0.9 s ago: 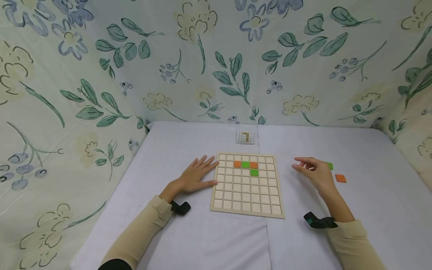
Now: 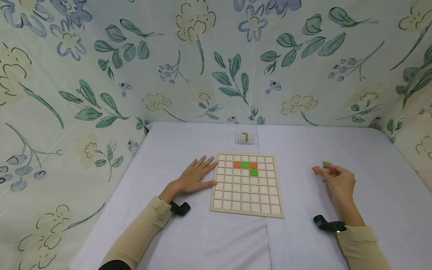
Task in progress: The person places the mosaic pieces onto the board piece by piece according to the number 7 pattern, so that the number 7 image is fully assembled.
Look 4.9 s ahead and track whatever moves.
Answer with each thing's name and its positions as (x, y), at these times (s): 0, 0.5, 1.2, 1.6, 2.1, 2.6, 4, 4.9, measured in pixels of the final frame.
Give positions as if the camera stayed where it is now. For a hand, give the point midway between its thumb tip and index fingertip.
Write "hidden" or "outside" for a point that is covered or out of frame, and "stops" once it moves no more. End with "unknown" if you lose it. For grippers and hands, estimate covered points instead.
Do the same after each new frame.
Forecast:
orange square mosaic tile: (317, 170) (317, 170) (317, 170) (316, 169) (312, 167) (299, 169) (260, 177) (254, 180)
right hand: (325, 167) (324, 170) (324, 172) (323, 170) (320, 169) (306, 171) (265, 178) (259, 180)

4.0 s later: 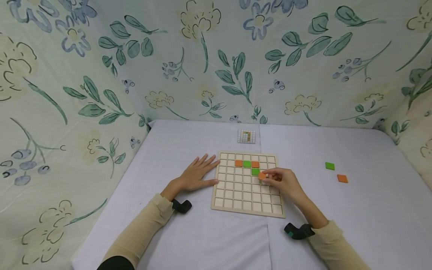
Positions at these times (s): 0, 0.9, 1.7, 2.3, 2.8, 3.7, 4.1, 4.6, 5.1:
right hand: (267, 178) (261, 180) (261, 180) (280, 170) (309, 161) (337, 162) (339, 162) (337, 165) (337, 167)

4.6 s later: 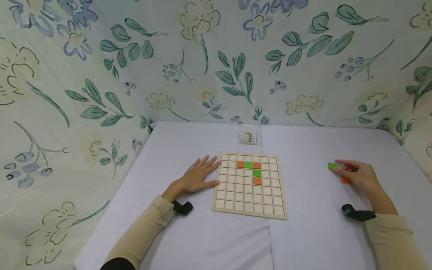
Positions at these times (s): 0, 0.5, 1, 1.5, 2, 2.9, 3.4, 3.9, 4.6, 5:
green square mosaic tile: (333, 167) (332, 167) (333, 166) (332, 162) (322, 162) (291, 171) (276, 177) (266, 183) (258, 187) (258, 188)
right hand: (340, 166) (340, 168) (340, 167) (341, 164) (329, 163) (297, 173) (282, 180) (272, 185) (264, 189) (263, 191)

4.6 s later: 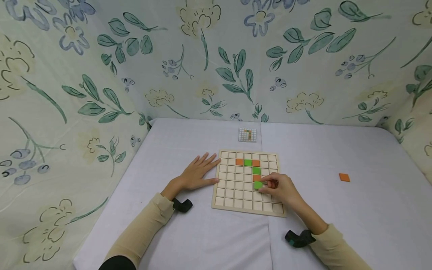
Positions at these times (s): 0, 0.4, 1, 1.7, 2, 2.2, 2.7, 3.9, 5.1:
orange square mosaic tile: (344, 177) (344, 177) (344, 177) (344, 177) (344, 177) hidden hidden (344, 178) (337, 171)
right hand: (263, 187) (262, 188) (262, 189) (282, 177) (301, 172) (318, 170) (347, 171) (350, 179) (343, 174)

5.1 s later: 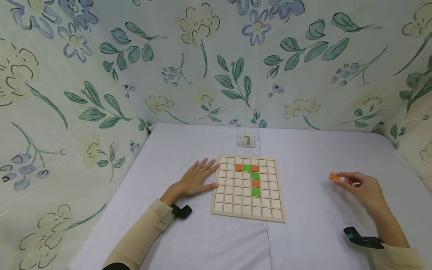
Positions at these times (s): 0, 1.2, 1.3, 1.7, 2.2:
orange square mosaic tile: (334, 176) (285, 186) (281, 188) (266, 194) (259, 198)
right hand: (341, 179) (290, 189) (285, 190) (271, 195) (263, 200)

